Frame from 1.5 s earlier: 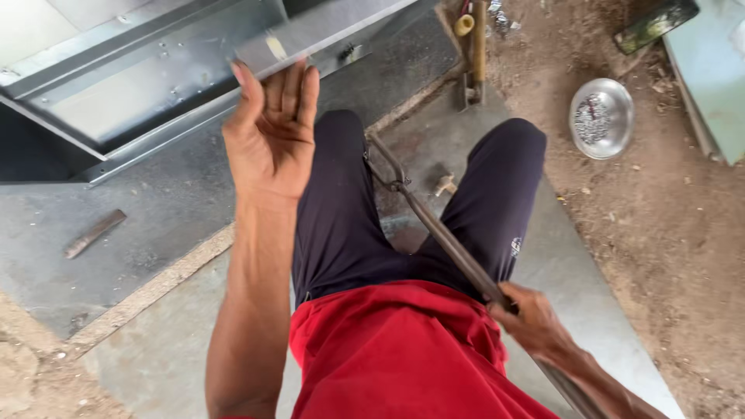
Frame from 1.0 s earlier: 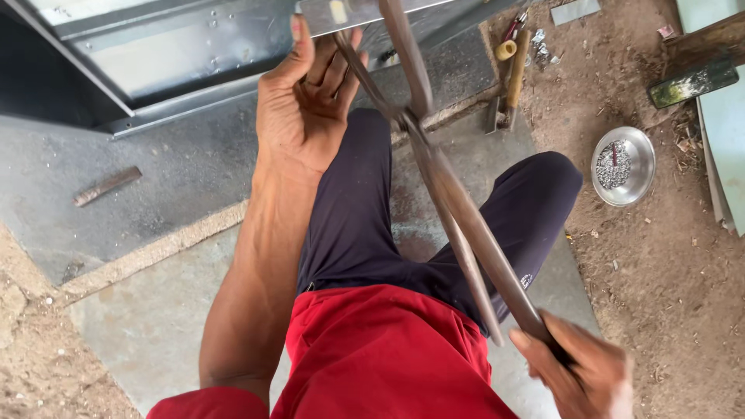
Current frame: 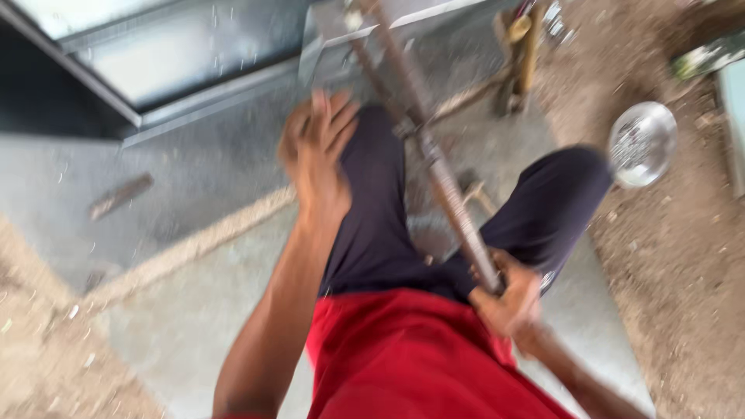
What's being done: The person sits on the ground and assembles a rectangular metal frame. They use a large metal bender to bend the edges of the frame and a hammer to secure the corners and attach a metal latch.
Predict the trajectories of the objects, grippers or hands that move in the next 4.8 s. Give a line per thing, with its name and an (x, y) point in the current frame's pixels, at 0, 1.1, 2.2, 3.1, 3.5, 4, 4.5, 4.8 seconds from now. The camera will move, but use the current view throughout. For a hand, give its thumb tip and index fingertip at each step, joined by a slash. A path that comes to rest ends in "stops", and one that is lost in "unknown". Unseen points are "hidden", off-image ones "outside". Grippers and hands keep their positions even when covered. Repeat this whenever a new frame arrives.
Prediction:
long metal bender tongs: (433, 163) (507, 248) hidden hidden (507, 203) stops
large sheet-metal box frame: (186, 58) outside outside outside outside (146, 81) (105, 123) (105, 123)
short flat iron bar: (121, 196) (121, 196) (121, 196) (121, 196) (121, 196) (97, 220) (68, 252) (77, 269)
left hand: (317, 99)/(323, 95) outside outside (263, 53)/outside outside (316, 191)/(317, 180) (39, 231)/(52, 227) (108, 196)/(95, 194)
right hand: (482, 295)/(484, 251) (517, 313)/(527, 297) (285, 11)/outside outside outside (409, 64)/(375, 7) (348, 110)/(348, 108) (369, 214)/(361, 179)

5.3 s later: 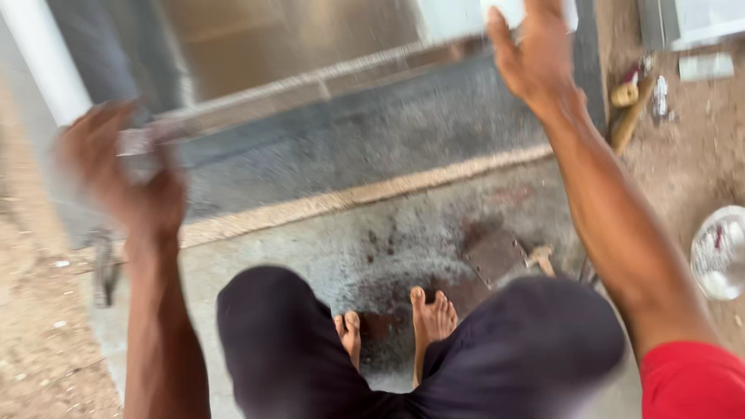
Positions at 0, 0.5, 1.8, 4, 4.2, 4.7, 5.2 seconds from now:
large sheet-metal box frame: (303, 52) outside (303, 44) hidden outside outside outside
left hand: (147, 137)/(129, 131) (202, 90)/(191, 112) (340, 94)/(330, 109) unknown
right hand: (489, 36)/(501, 27) (459, 58)/(478, 82) (337, 65)/(374, 109) unknown

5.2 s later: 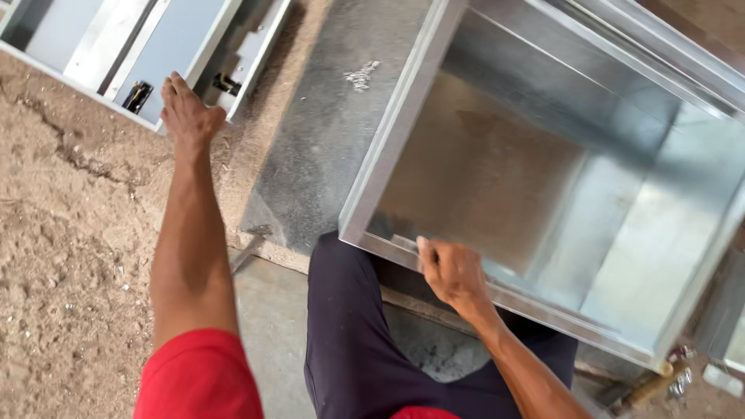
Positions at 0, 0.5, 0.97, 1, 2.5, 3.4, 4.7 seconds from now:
white metal door panel with holes: (116, 52) outside (464, 160) (481, 161) (495, 156) (523, 205) (508, 215)
left hand: (217, 97)/(176, 58) (119, 74)/(129, 32) (367, 211)/(330, 206) (393, 206)/(360, 207) (387, 194)/(373, 148) (453, 235)/(429, 236) (422, 247)/(409, 228)
right hand: (420, 241)/(430, 261) (425, 232)/(443, 211) (538, 300)/(538, 268) (551, 293)/(539, 273) (544, 205)/(524, 217) outside outside

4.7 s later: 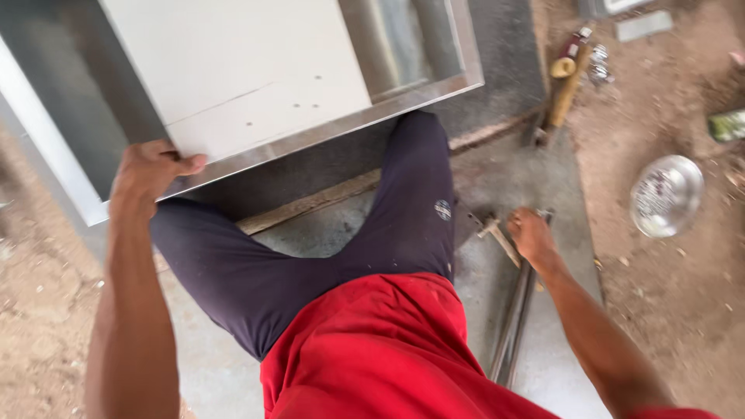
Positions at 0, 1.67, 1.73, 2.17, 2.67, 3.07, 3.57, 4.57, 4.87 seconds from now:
white metal door panel with holes: (239, 70) (242, 71) (242, 71) (242, 71) (242, 71) outside (120, 27) (196, 6) outside
wooden-handled hammer: (502, 241) (493, 103) (503, 82) (485, 33) (397, 11) (299, 43) (415, 129) hidden hidden
left hand: (204, 164)/(189, 157) (58, 135)/(8, 129) unknown
right hand: (497, 230)/(506, 223) (523, 135)/(523, 97) (553, 117)/(552, 79) (514, 30)/(506, 14) (398, 34)/(423, 34) (304, 66)/(319, 60) (407, 142)/(421, 135) outside/(299, 17) (215, 66)/(221, 29)

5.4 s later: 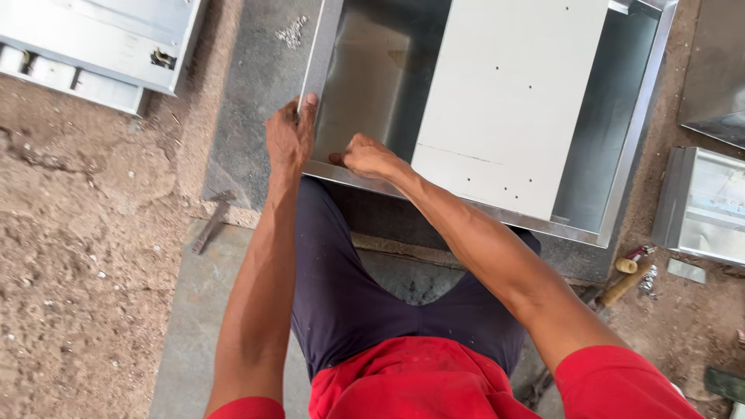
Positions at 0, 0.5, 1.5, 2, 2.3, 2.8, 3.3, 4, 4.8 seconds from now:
large sheet-metal box frame: (483, 105) (483, 105) (483, 105) (483, 105) (482, 60) (454, 25) (457, 37) (489, 90) (489, 90)
white metal door panel with holes: (510, 99) (512, 91) (424, 80) (424, 80) (424, 80) (424, 80) (424, 80) (424, 80) (407, 109)
short flat iron bar: (211, 225) (211, 225) (213, 222) (192, 126) outside outside outside hidden hidden
left hand: (316, 82)/(312, 101) (324, 97)/(305, 69) (220, 215)/(198, 207) (201, 123)/(197, 121) outside outside outside outside (321, 114)/(306, 96)
right hand: (324, 157)/(348, 171) (547, 120)/(568, 121) (468, 181)/(472, 200) (526, 92)/(532, 81) outside outside outside outside (482, 116)/(471, 136)

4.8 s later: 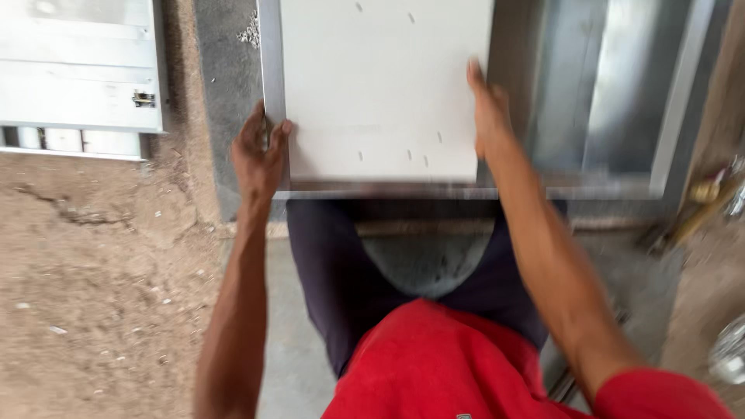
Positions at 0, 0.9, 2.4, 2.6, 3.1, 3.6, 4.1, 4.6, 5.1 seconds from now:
white metal door panel with holes: (384, 81) (456, 97) (483, 19) (459, 15) (386, 15) (379, 40) stops
wooden-handled hammer: hidden (564, 263) (627, 54) (598, 82) (516, 81) (447, 108) (271, 169) (520, 70) (588, 247)
left hand: (287, 120)/(269, 102) (355, 106)/(337, 105) (303, 94)/(253, 32) (289, 89)/(249, 30) (291, 89)/(253, 33) (292, 148)/(256, 141) (298, 164)/(271, 173) (286, 132)/(270, 110) (404, 176)/(401, 161)
right hand: (472, 66)/(471, 86) (557, 278)/(562, 281) (565, 105)/(592, 105) (540, 109)/(564, 101) (472, 114)/(490, 104) (463, 175)/(467, 127) (307, 167)/(283, 149) (472, 115)/(494, 109) (565, 263)/(582, 261)

